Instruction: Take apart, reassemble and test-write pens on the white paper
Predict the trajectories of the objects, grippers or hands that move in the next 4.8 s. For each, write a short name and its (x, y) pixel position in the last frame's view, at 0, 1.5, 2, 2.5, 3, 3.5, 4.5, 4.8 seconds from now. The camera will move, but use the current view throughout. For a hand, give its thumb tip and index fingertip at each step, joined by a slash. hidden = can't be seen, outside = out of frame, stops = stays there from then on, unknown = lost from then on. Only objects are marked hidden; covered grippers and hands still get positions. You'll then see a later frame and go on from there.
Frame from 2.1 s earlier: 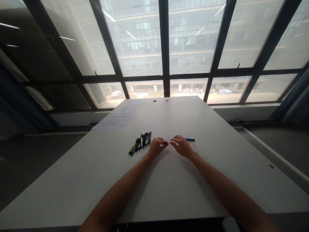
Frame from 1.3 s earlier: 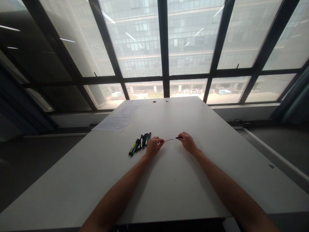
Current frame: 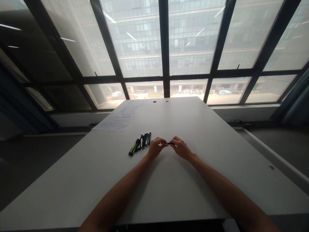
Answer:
blue pen with black grip: (175, 144) (166, 143) (166, 143) (167, 143) (166, 143) (167, 144) (170, 149) (170, 151)
left hand: (168, 144)/(166, 144) (164, 140)/(168, 140) stops

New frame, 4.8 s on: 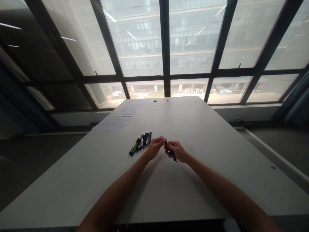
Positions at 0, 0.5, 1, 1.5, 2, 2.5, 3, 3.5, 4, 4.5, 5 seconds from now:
blue pen with black grip: (170, 151) (172, 144) (174, 143) (182, 139) (206, 129) (193, 136) (188, 129) (184, 132) (185, 132) (191, 129) (181, 138)
white sheet of paper: (113, 122) (113, 122) (113, 123) (138, 104) (167, 127) (181, 137) (181, 141) stops
left hand: (164, 141)/(167, 142) (149, 131)/(149, 128) (124, 131)/(122, 129) (131, 101)/(131, 101) (149, 111)/(150, 113) (172, 136)/(172, 131) (177, 148)/(177, 144) (177, 146)/(178, 144) (176, 147)/(178, 144) (174, 146)/(176, 143) (180, 147)/(180, 140)
right hand: (167, 143)/(165, 148) (172, 138)/(169, 141) (172, 138)/(169, 141) (182, 133)/(181, 132) (205, 127)/(205, 123) (189, 134)/(188, 132) (182, 131)/(182, 133) (179, 134)/(180, 135) (179, 134)/(180, 135) (185, 127)/(185, 129) (178, 140)/(177, 138)

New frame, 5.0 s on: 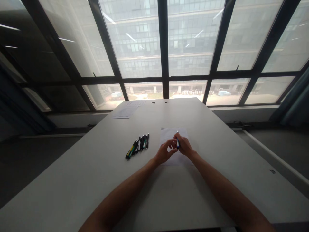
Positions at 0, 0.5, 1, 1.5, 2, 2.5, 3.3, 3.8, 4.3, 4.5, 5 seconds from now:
blue pen with black grip: (178, 141) (180, 137) (215, 131) (211, 132) (211, 133) (210, 133) (215, 136) stops
clear pen with black grip: hidden hidden hidden hidden hidden hidden (137, 140) (172, 139) (173, 137) (173, 137) (172, 135)
left hand: (178, 150)/(178, 143) (177, 149)/(176, 138) (172, 148)/(174, 148) (172, 148)/(174, 148) (172, 147)/(175, 147) (142, 135)/(140, 133) (139, 132)/(137, 137) (164, 135)/(167, 136) (166, 138)/(166, 136) (166, 139)/(166, 138) (162, 137)/(163, 136)
right hand: (176, 143)/(174, 141) (180, 138)/(177, 131) (210, 130)/(214, 122) (210, 133)/(210, 132) (212, 135)/(212, 134) (212, 134)/(214, 132) (209, 130)/(207, 127) (179, 136)/(176, 138) (180, 137)/(180, 138) (180, 137)/(179, 139) (181, 135)/(182, 134)

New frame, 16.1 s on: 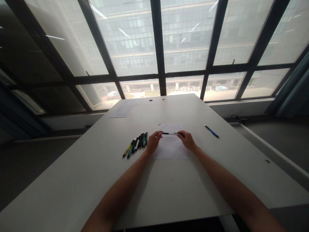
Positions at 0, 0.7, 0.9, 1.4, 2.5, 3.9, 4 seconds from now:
right hand: (177, 135)/(177, 135) (177, 135)/(176, 135) (177, 135)/(176, 135) (178, 135)/(176, 135) (177, 135)/(175, 135) (172, 139)/(171, 139) (173, 138)/(172, 139)

